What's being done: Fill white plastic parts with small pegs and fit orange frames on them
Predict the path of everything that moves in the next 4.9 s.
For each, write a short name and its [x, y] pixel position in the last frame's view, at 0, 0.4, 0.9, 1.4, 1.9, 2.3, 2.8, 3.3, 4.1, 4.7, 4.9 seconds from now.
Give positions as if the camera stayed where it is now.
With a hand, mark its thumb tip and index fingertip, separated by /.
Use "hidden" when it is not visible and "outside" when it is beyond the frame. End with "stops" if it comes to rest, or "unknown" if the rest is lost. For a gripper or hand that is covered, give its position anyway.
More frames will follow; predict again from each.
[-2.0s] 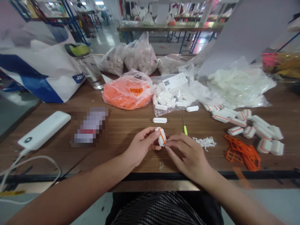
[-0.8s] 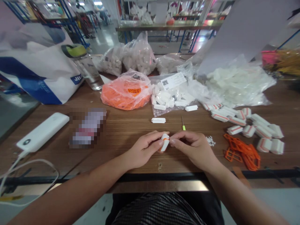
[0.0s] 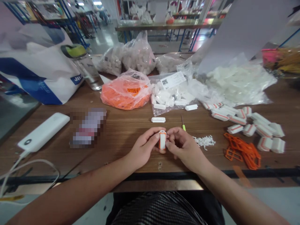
white plastic part with orange frame: [163, 141] [163, 138] [162, 136] [163, 138] [162, 136] [161, 135] [216, 112] hidden hidden hidden hidden
white perforated plastic part: [191, 108] [191, 108] [191, 108] [191, 108] [191, 108] [191, 108] [191, 108] [191, 108] [165, 140] [168, 143] [165, 139]
left hand: [162, 135]/[166, 132] [163, 141]/[165, 129] [163, 141]/[163, 128] [166, 144]/[165, 129] [165, 145]/[165, 127] [158, 135]/[162, 125] [164, 140]/[164, 128] [163, 140]/[164, 132] [163, 143]/[165, 137] [159, 143]/[167, 130] [161, 143]/[164, 138]
right hand: [166, 144]/[167, 137] [165, 143]/[166, 135] [166, 143]/[165, 134] [166, 141]/[164, 133] [167, 143]/[162, 133] [166, 142]/[163, 138] [210, 117]/[210, 115] unknown

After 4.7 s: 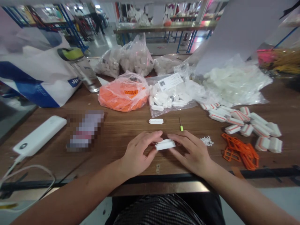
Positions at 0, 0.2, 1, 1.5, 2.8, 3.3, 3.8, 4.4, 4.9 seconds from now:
white perforated plastic part: [165, 145] [162, 141] [162, 143] [163, 144] [163, 144] [162, 144] [160, 145] [157, 146] [156, 145]
left hand: [156, 145]/[164, 132] [159, 145]/[162, 140] [158, 147]/[161, 142] [159, 148]/[162, 143] [158, 148]/[162, 143] [159, 148]/[162, 143] [157, 148]/[158, 145] stops
right hand: [170, 145]/[165, 137] [169, 144]/[164, 138] [195, 136]/[197, 143] [196, 137]/[198, 141] [197, 132]/[198, 136] [195, 131]/[196, 135] [166, 140]/[167, 145] [159, 143]/[160, 148] [160, 147]/[162, 149]

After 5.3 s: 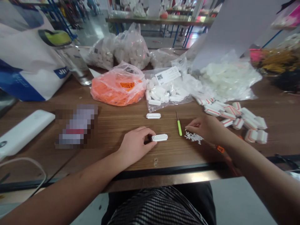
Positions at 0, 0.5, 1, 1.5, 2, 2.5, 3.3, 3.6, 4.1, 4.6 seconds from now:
white perforated plastic part: [160, 137] [160, 138] [157, 139] [154, 139] [160, 137] [160, 137] [158, 138] [158, 138] [157, 138] [160, 137]
right hand: [188, 127]/[191, 132] [188, 129]/[191, 136] [159, 137]/[160, 141] [156, 140]/[159, 144] [197, 126]/[195, 129] [200, 126]/[199, 130] [160, 136]/[161, 140] [159, 136]/[160, 139] [159, 137]/[159, 141] unknown

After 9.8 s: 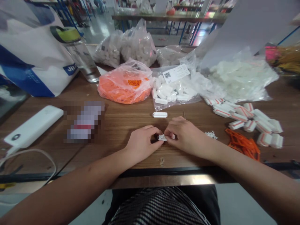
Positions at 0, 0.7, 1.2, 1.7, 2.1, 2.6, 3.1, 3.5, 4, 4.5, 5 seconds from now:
right hand: [167, 135]/[168, 140] [168, 138]/[166, 140] [193, 129]/[192, 132] [197, 132]/[197, 137] [196, 127]/[196, 132] [197, 124]/[196, 129] [196, 121]/[200, 127] [195, 124]/[195, 127] [171, 134]/[173, 138] [165, 134]/[166, 139] [166, 139]/[166, 142]

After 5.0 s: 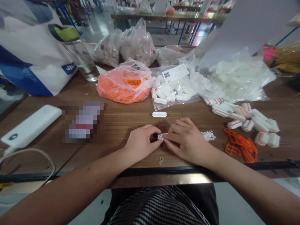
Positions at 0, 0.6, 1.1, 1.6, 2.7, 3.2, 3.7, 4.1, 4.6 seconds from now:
right hand: [165, 139]/[165, 142] [197, 129]/[197, 133] [194, 128]/[191, 131] [194, 128]/[196, 138] [166, 134]/[166, 138] [166, 138]/[165, 141] [201, 129]/[202, 134] stops

